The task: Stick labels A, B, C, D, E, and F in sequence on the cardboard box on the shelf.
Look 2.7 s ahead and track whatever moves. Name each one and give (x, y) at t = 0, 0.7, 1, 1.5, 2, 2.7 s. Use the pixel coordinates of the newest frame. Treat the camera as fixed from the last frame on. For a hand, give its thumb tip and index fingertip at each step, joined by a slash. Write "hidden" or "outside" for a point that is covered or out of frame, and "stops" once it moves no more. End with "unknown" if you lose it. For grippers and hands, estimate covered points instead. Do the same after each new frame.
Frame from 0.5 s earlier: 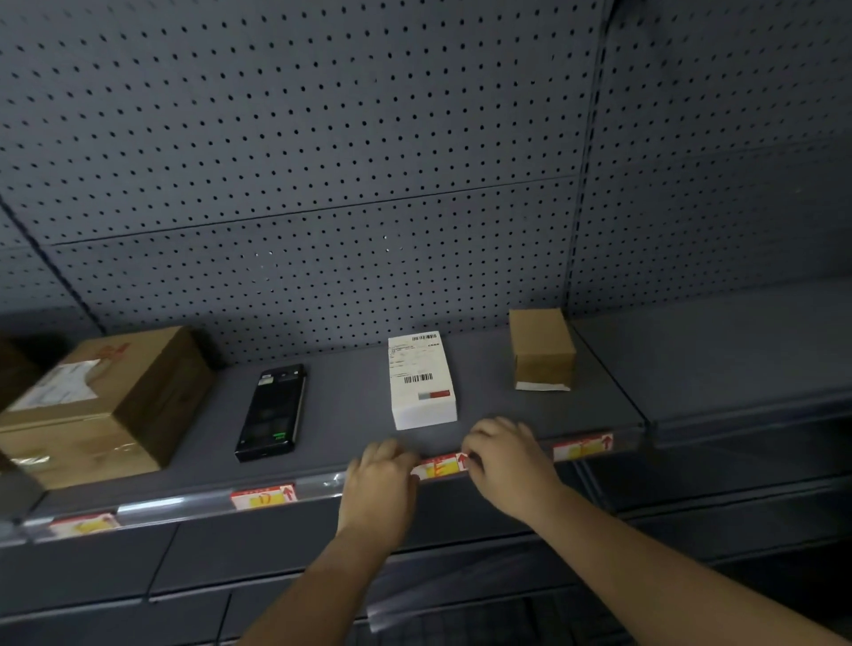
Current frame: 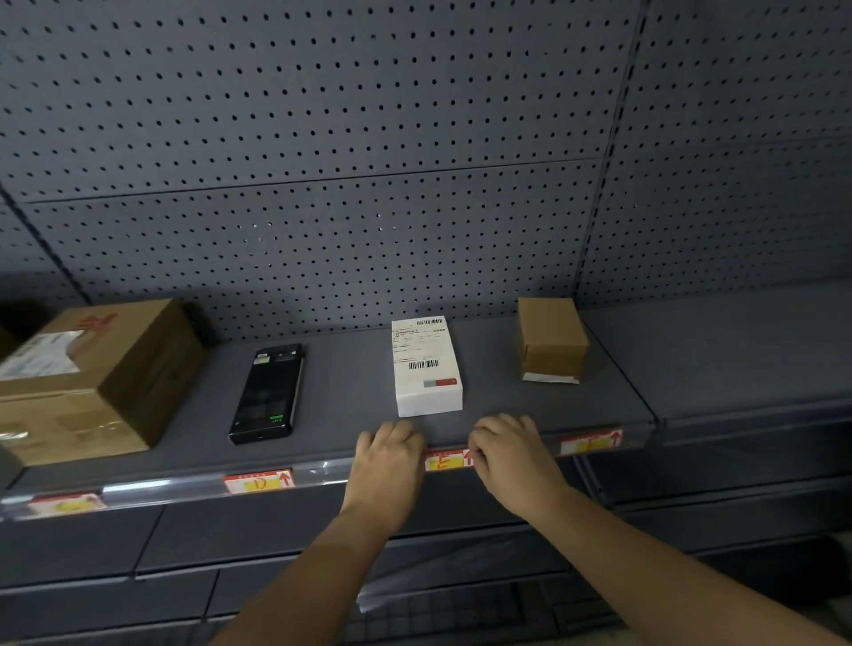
red and yellow label E: (445, 459) (443, 460) (442, 459) (417, 461) stops
red and yellow label F: (591, 441) (591, 441) (591, 441) (591, 441) (611, 440) (597, 442)
left hand: (415, 472)/(419, 465) (410, 462)/(411, 460) (424, 455)/(424, 437) (522, 427)/(521, 419) (584, 433)/(580, 425) (570, 434)/(567, 435)
right hand: (471, 448)/(469, 445) (465, 446)/(462, 442) (466, 443)/(463, 429) (597, 426)/(593, 424) (638, 428)/(628, 428) (623, 442)/(625, 442)

